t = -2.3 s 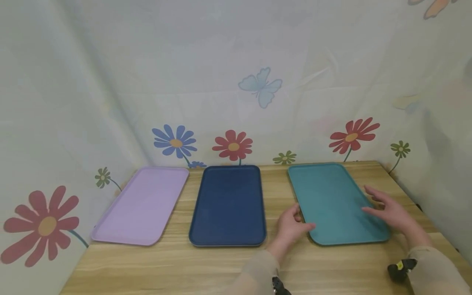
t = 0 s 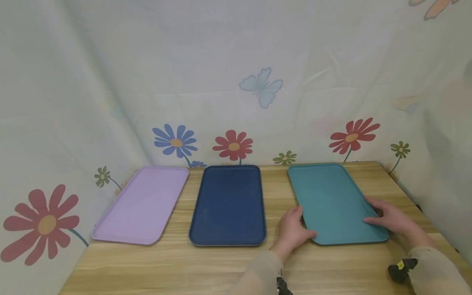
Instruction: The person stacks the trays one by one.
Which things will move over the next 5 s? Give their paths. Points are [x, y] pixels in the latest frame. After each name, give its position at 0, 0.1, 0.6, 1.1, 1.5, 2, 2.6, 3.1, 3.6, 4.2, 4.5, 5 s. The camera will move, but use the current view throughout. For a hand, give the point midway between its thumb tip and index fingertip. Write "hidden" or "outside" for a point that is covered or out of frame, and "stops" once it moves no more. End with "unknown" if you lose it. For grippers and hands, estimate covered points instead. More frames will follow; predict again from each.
teal plastic tray: [334, 201] [334, 201] [333, 200] [332, 201] [331, 201] [326, 197] [316, 191] [306, 191] [297, 191] [285, 191] [278, 191] [263, 193]
left hand: [302, 216] [301, 216] [301, 216] [298, 215] [298, 212] [289, 209] [278, 202] [268, 203] [257, 202] [245, 204] [237, 204] [224, 207]
right hand: [356, 207] [356, 207] [355, 207] [354, 207] [354, 207] [350, 203] [342, 196] [335, 195] [326, 195] [314, 196] [305, 196] [292, 198]

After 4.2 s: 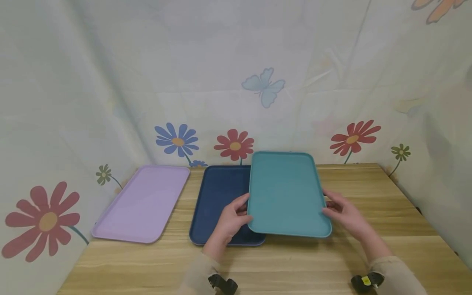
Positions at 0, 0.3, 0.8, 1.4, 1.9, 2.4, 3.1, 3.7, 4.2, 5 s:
teal plastic tray: [286, 192] [278, 191] [264, 193] [254, 193] [242, 194] [233, 195] [230, 197] stops
left hand: [246, 203] [238, 204] [225, 206] [214, 206] [202, 207] [194, 207] [191, 210] stops
right hand: [315, 197] [306, 197] [293, 198] [282, 199] [271, 199] [263, 199] [258, 200] [257, 202] stops

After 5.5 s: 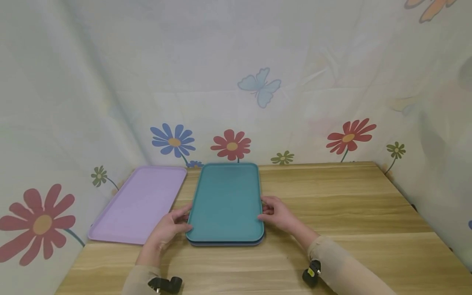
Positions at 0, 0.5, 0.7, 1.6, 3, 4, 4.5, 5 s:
left hand: [189, 213] [189, 214] [189, 214] [189, 214] [178, 205] [147, 203] [130, 203] [120, 202]
right hand: [255, 205] [255, 205] [255, 205] [255, 206] [245, 200] [209, 213] [189, 220] [173, 228]

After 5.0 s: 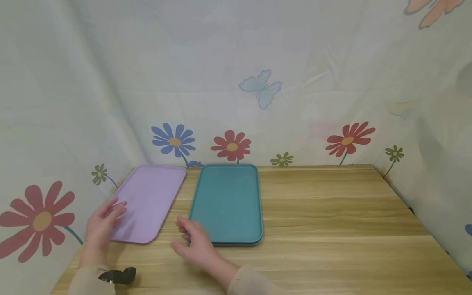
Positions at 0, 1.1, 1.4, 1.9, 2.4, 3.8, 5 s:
left hand: [119, 200] [105, 198] [100, 201] [103, 205] [104, 209] [102, 219] [98, 219]
right hand: [172, 227] [158, 229] [156, 229] [153, 230] [151, 231] [157, 233] [161, 225]

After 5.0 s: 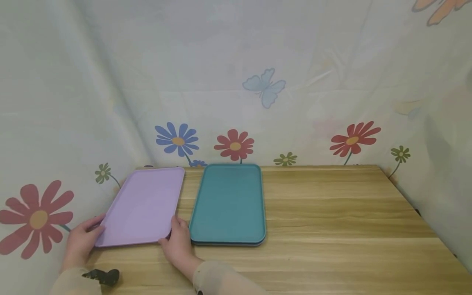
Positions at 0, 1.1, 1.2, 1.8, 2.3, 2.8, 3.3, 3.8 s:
lilac plastic tray: [144, 206] [141, 206] [141, 206] [141, 204] [140, 200] [147, 196] [157, 189] [171, 183]
left hand: [102, 218] [100, 216] [100, 216] [100, 216] [100, 216] [105, 209] [114, 201] [129, 196]
right hand: [164, 224] [165, 222] [165, 222] [164, 223] [167, 220] [175, 217] [187, 210] [203, 205]

